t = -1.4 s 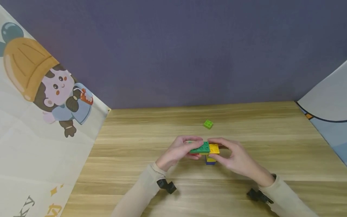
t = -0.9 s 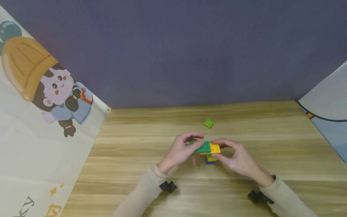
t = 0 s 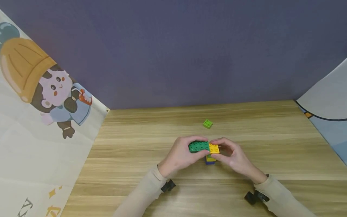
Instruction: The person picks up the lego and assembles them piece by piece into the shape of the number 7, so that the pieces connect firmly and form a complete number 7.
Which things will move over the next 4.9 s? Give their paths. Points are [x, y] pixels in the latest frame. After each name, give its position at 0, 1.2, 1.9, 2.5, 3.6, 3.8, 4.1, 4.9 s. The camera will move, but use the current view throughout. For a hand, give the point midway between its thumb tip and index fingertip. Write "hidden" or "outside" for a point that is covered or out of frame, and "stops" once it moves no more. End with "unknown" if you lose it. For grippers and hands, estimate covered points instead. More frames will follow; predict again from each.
right hand: [214, 151] [215, 152] [219, 149] [223, 131] [218, 123] [217, 124] [216, 124] [211, 124]

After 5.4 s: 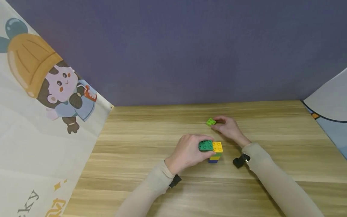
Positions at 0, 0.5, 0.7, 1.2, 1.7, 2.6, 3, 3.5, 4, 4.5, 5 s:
lime green square lego brick: [211, 122] [211, 124] [211, 124] [214, 126] [215, 127] [217, 128] [219, 130] [223, 134] [220, 142] [218, 146] [217, 145]
right hand: [214, 123] [215, 124] [215, 124] [218, 126] [219, 128] [223, 129] [225, 131] [229, 136] [227, 143] [224, 147] [223, 147]

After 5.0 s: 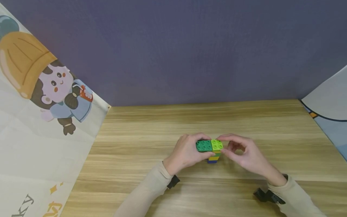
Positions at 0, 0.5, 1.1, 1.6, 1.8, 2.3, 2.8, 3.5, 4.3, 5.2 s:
multicolored lego assembly: [210, 151] [210, 151] [210, 151] [210, 151] [210, 151] [210, 151] [210, 150] [212, 142] [210, 145] [209, 146]
lime green square lego brick: [217, 145] [216, 146] [216, 145] [217, 146] [217, 146] [217, 146] [216, 144] [215, 133] [210, 132] [208, 133]
left hand: [215, 149] [215, 150] [215, 150] [206, 149] [204, 149] [204, 150] [201, 149] [198, 138] [195, 136] [195, 137]
right hand: [223, 147] [222, 149] [222, 149] [222, 149] [222, 150] [219, 150] [221, 149] [222, 141] [216, 141] [213, 140]

